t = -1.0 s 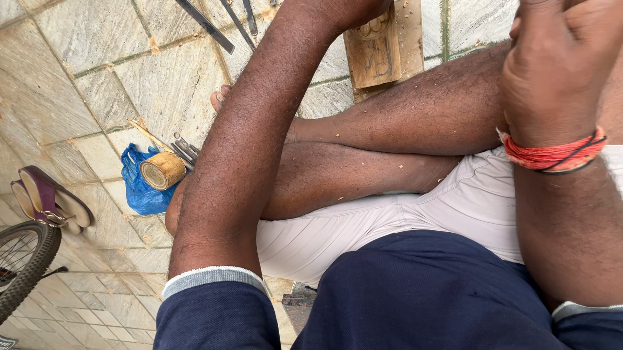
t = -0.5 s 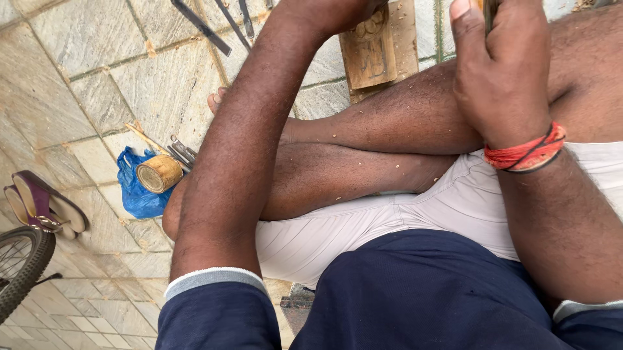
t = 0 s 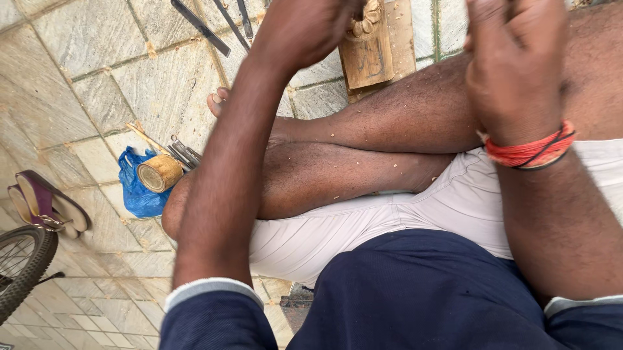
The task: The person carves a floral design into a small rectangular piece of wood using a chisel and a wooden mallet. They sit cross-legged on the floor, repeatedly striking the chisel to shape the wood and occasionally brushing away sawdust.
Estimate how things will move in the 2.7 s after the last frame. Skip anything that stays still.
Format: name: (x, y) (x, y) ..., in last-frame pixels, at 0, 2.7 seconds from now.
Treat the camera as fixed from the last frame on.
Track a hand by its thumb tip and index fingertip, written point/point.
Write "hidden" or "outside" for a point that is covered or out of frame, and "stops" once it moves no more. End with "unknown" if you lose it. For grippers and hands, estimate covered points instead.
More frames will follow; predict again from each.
carved wooden block: (365, 34) (346, 19)
left hand: outside (372, 55)/(323, 1)
right hand: outside/(468, 42) outside

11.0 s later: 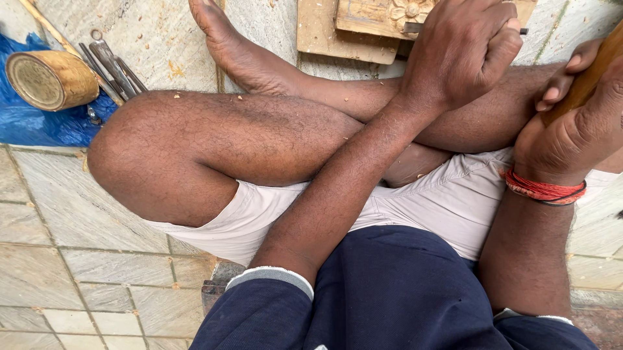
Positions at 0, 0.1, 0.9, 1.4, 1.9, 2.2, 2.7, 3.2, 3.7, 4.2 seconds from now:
flat wooden mallet stick: (594, 73) (591, 73) (579, 78) (532, 53) (561, 90) (573, 91) (570, 75) (525, 40) (520, 93) (577, 67)
dark steel chisel: (465, 29) (463, 28) (457, 29) (453, 32) (457, 27) (465, 26) (468, 26) (477, 5) (472, 21) hidden
left hand: (513, 29)/(501, 31) (513, 26)/(499, 29) (519, 22)/(500, 34) (514, 24)/(498, 38) (515, 25)/(499, 37) (520, 25)/(512, 26) (520, 14)/(515, 16) outside/(506, 12) (520, 8)/(519, 8) (515, 40)/(500, 44)
right hand: (578, 49)/(596, 31) (575, 50)/(596, 29) (566, 77)/(605, 44) (485, 132)/(536, 99) (492, 137)/(550, 108) (527, 135)/(576, 110) (516, 137)/(564, 108) (491, 134)/(534, 104) (500, 125)/(545, 98) (533, 124)/(569, 97)

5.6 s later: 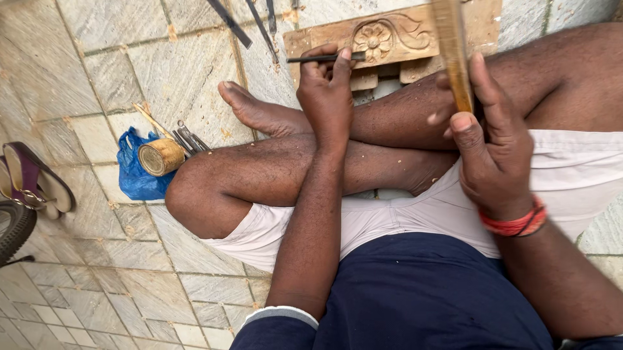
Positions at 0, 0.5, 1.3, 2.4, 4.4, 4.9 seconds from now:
flat wooden mallet stick: (452, 44) (299, 56) (470, 29) (359, 103) hidden hidden
dark steel chisel: (326, 58) (334, 74) (327, 71) hidden (336, 28) (339, 42)
left hand: (344, 54)/(337, 51) (344, 65)/(337, 65) (337, 63)/(334, 54) (354, 63)/(347, 44) (351, 38)/(338, 33) (359, 45)/(355, 40)
right hand: (459, 118)/(477, 67) (358, 71)/(356, 49) (449, 43)/(461, 38) (398, 84)/(384, 63) unknown

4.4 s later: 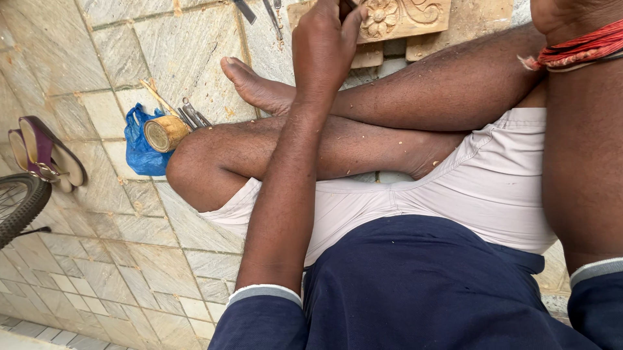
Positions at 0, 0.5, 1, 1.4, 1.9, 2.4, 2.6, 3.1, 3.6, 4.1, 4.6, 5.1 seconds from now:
carved wooden block: (382, 17) (382, 17) (382, 17) (382, 17) (382, 17) (382, 17) (382, 17) (382, 17) (382, 17) (401, 29) (380, 19) (380, 22)
dark steel chisel: (349, 5) (352, 17) outside outside (260, 12) (252, 14) stops
wide paintbrush with white handle: hidden hidden hidden outside outside outside outside outside outside (389, 22) (344, 36) (344, 21)
left hand: (364, 16)/(351, 10) (371, 21)/(368, 14) (251, 33)/(251, 22) (261, 29)/(257, 23) outside/(249, 0) (274, 51)/(261, 37) (287, 41)/(271, 16) (291, 43)/(277, 16) (288, 50)/(279, 16) (364, 53)/(385, 11) (315, 43)/(302, 17) (313, 49)/(300, 22)

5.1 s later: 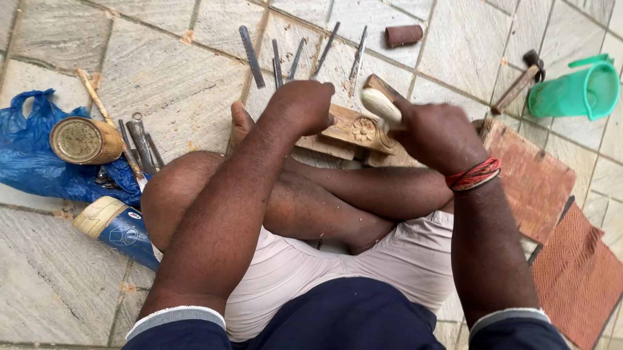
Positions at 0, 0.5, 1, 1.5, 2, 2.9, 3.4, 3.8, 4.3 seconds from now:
carved wooden block: (360, 129) (358, 129) (366, 127) (366, 127) (366, 127) (346, 122) stops
wide paintbrush with white handle: (389, 115) (394, 117) (495, 79) (452, 71) (457, 66) (445, 68) stops
thin metal carving chisel: (355, 63) (355, 63) (355, 63) (355, 63) (360, 87) (368, 128) (375, 124) (370, 125) (362, 117)
left hand: (331, 123)/(321, 103) (326, 117)/(320, 101) (289, 91)/(289, 87) (345, 81)/(334, 80) (351, 72)/(343, 77) (304, 120)/(308, 102) stops
right hand: (383, 137)/(391, 114) (384, 131)/(388, 114) (480, 84)/(487, 83) (464, 68)/(456, 70) (449, 70)/(456, 70) (357, 126)/(360, 126) (361, 122)/(364, 122) (359, 121)/(362, 123) (356, 112)/(360, 113)

